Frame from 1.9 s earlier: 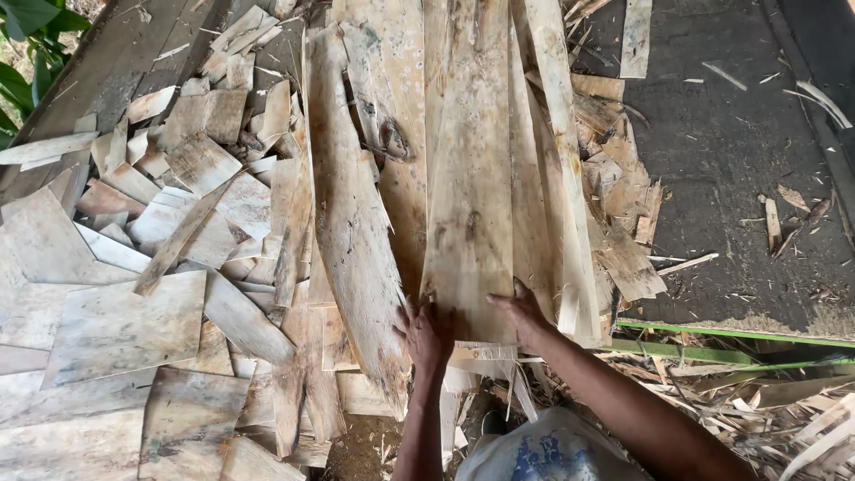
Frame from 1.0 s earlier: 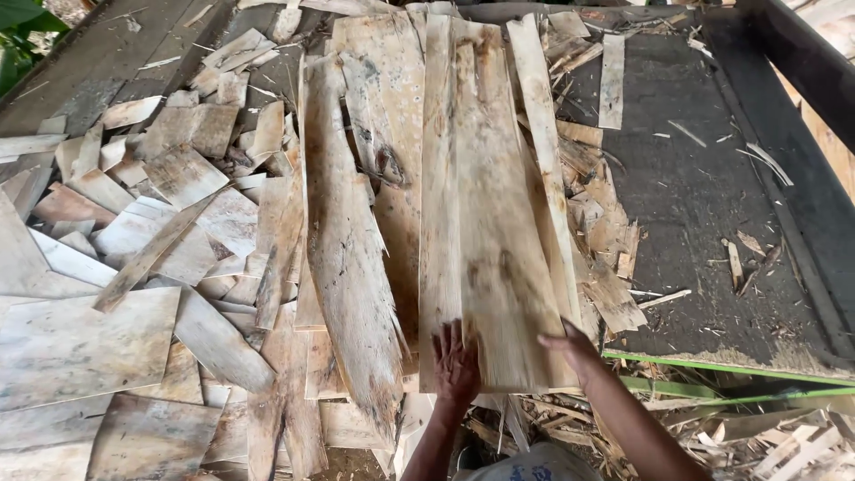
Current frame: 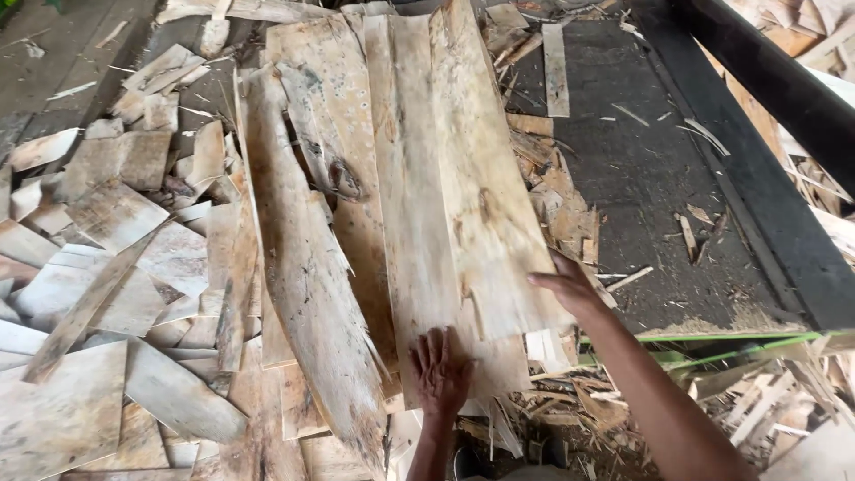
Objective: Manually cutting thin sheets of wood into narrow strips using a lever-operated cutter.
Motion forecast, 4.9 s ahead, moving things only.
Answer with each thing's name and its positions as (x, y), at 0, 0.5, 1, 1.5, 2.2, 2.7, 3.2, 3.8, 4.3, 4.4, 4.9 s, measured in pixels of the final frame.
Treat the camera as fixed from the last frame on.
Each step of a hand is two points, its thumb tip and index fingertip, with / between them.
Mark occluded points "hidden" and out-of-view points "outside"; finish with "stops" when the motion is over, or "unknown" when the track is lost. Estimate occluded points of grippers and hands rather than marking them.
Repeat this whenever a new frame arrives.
narrow wood veneer sheet: (488, 174) (688, 218) (690, 263) (556, 271) (550, 270) (573, 218) (537, 222) (525, 225) (518, 240) (527, 233) (624, 221)
green cutter blade lever with black handle: (775, 87) (775, 87) (775, 87) (775, 87) (775, 87) outside outside outside outside outside outside
left hand: (476, 359)/(444, 327) (476, 356)/(454, 326) (609, 299)/(575, 297) (445, 293)/(439, 282) (518, 296)/(524, 299) (549, 247)/(544, 243) (515, 239)/(504, 236) (507, 240)/(499, 238) (503, 257)/(495, 251) (511, 252)/(503, 244) (580, 237)/(564, 234)
right hand: (525, 277)/(549, 248) (690, 370)/(692, 338) (656, 402)/(650, 388) (668, 413)/(644, 397) (755, 386)/(729, 376) outside outside outside outside outside outside

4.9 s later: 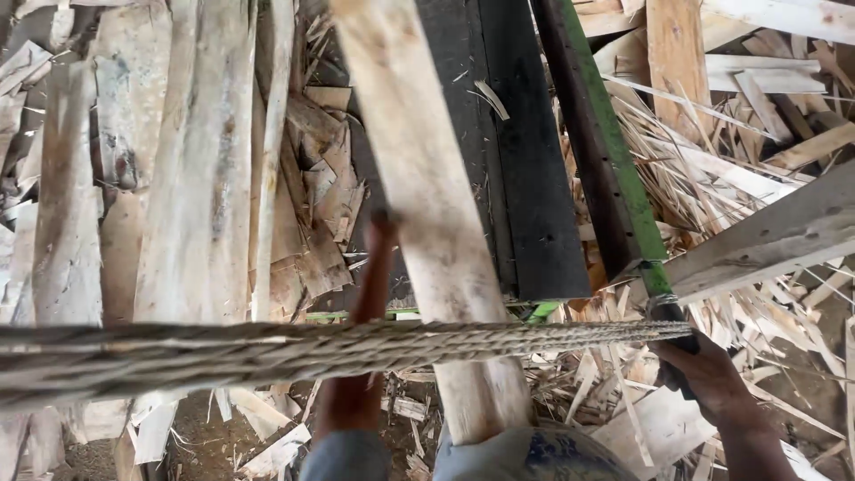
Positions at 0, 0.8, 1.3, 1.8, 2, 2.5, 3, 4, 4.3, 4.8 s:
narrow wood veneer sheet: (425, 200) (456, 204) (271, 305) outside outside outside stops
wide veneer sheet with dark knots: (200, 187) (200, 187) (200, 187) (200, 187) (200, 187) (200, 187) (240, 207) (317, 216) (340, 210) (448, 179)
green cutter blade lever with black handle: (598, 140) (593, 142) (646, 152) stops
left hand: (398, 213)/(390, 210) (429, 332)/(443, 323) (371, 357)/(367, 338) (210, 427)/(207, 413) (32, 477)/(54, 457) (220, 412)/(237, 401) (209, 396)/(226, 393) (225, 408)/(262, 395) (291, 392)/(304, 376) (353, 381)/(365, 362)
right hand: (657, 346)/(659, 351) (664, 334)/(644, 337) (483, 355)/(470, 338) (309, 380)/(299, 360) (122, 396)/(110, 370) (269, 409)/(278, 400) (278, 394)/(283, 367) (336, 350)/(357, 328) (332, 348)/(367, 314) (468, 349)/(484, 319)

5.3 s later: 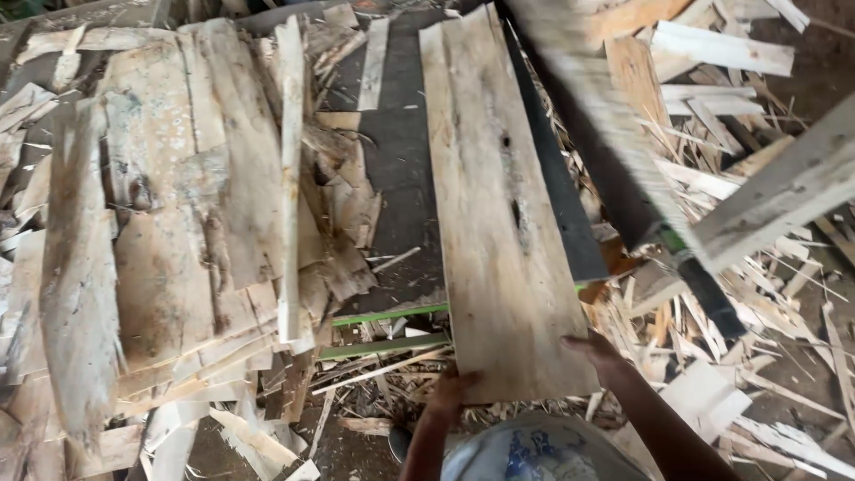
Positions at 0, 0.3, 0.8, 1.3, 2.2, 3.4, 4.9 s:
wide veneer sheet with dark knots: (497, 214) (509, 220) (536, 214) (537, 204) (492, 162) (492, 173) (461, 239)
green cutter blade lever with black handle: (601, 140) (601, 140) (601, 140) (601, 140) (565, 143) (552, 173) (572, 144)
left hand: (482, 377)/(484, 365) (484, 371)/(479, 354) (507, 372)/(498, 352) (513, 366)/(507, 346) (484, 270)/(479, 260) (485, 270)/(480, 261) (458, 322)/(452, 309)
right hand: (563, 339)/(559, 343) (571, 343)/(578, 331) (584, 355)/(591, 357) (683, 332)/(653, 307) (633, 306)/(641, 299) (600, 344)/(611, 331) (561, 386)/(555, 375)

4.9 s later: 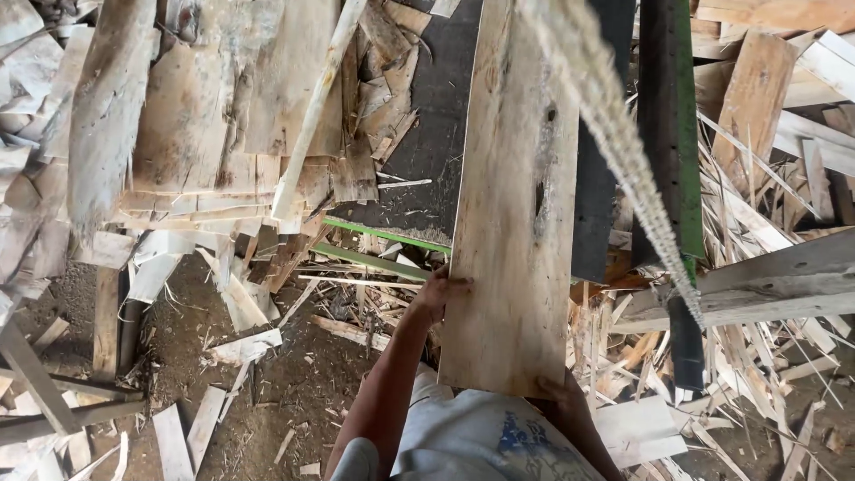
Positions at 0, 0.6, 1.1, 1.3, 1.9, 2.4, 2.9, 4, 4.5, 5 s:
wide veneer sheet with dark knots: (514, 200) (546, 157) (572, 169) (574, 167) (595, 193) (584, 185) (591, 173) (567, 166) (561, 163) (563, 181)
green cutter blade lever with black handle: (668, 134) (668, 134) (668, 134) (668, 134) (668, 134) (668, 134) (685, 138) (671, 156) (637, 182) (653, 152)
left hand: (471, 280)/(470, 266) (552, 239)/(542, 228) (509, 317)/(478, 292) (518, 311)/(499, 304) (507, 334)/(509, 319) (494, 348)/(501, 348) (511, 329)/(504, 323) (512, 264)/(502, 265) (497, 277)/(490, 271) (479, 327)/(476, 321)
right hand: (544, 379)/(542, 366) (507, 339)/(491, 322) (609, 356)/(582, 349) (643, 352)/(609, 339) (590, 394)/(574, 387) (640, 374)/(628, 362) (681, 346)/(688, 330) (676, 328)/(685, 309) (618, 365)/(636, 349) (683, 368)/(655, 352)

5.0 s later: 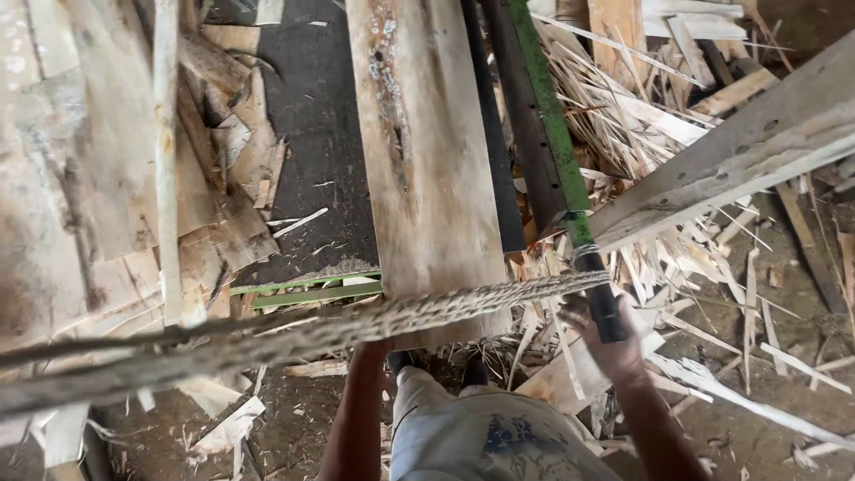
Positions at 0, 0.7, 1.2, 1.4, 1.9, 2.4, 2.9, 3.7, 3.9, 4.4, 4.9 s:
wide veneer sheet with dark knots: (427, 160) (276, 227) outside outside outside stops
long curled veneer strip: (166, 127) (166, 127) (166, 127) (166, 127) (166, 127) (166, 127) (137, 146) (163, 203) (162, 237) (213, 301) (264, 343)
left hand: (420, 315)/(419, 309) (278, 421)/(272, 401) (95, 446)/(93, 437) outside (97, 414)/(108, 405) (183, 353)/(184, 339) (213, 365)/(220, 349) (251, 238)/(244, 217) (229, 206)/(233, 207) (290, 288)/(308, 262) (323, 286)/(335, 271)
right hand: (602, 295)/(579, 286) (397, 359)/(397, 328) (166, 332)/(161, 300) outside (172, 343)/(172, 333) (250, 321)/(258, 306) (268, 267)/(282, 253) (351, 360)/(358, 353) (385, 389)/(385, 365) (356, 352)/(366, 325) (348, 355)/(366, 324)

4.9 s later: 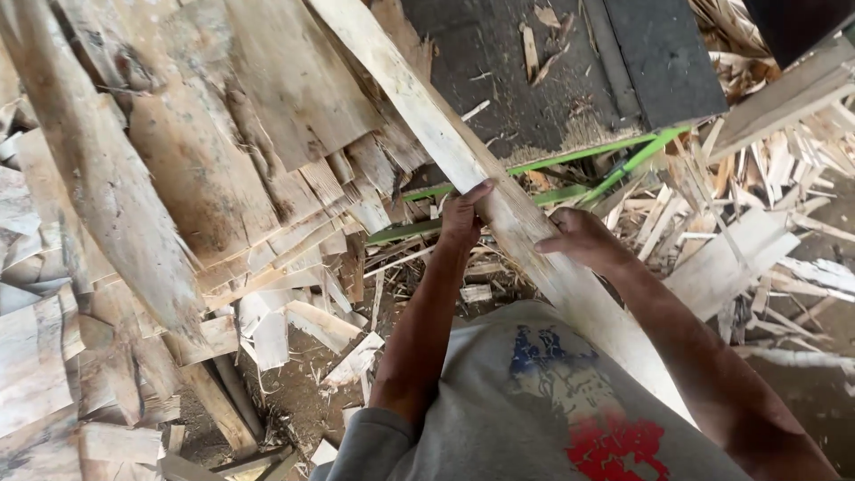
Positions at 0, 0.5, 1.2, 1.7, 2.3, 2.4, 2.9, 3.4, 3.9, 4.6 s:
long curled veneer strip: (505, 214) (507, 216) (507, 213) (514, 217) (527, 217) (523, 217) (516, 207) (528, 171) (552, 98) (617, 64)
left hand: (489, 184)/(481, 177) (471, 195)/(478, 200) (492, 209)/(484, 208) (503, 236)/(497, 237) (475, 196)/(457, 185) (481, 206)/(468, 193) (467, 174)/(450, 170) (485, 142)/(476, 136) (552, 236)/(538, 226) (571, 110)/(569, 116)
right hand: (534, 248)/(536, 221) (554, 276)/(563, 249) (525, 244)/(527, 242) (529, 259)/(529, 255) (546, 260)/(552, 260) (534, 258)/(545, 265) (539, 254)/(548, 244) (562, 259)/(568, 263) (558, 199)/(563, 191) (632, 261)/(645, 235)

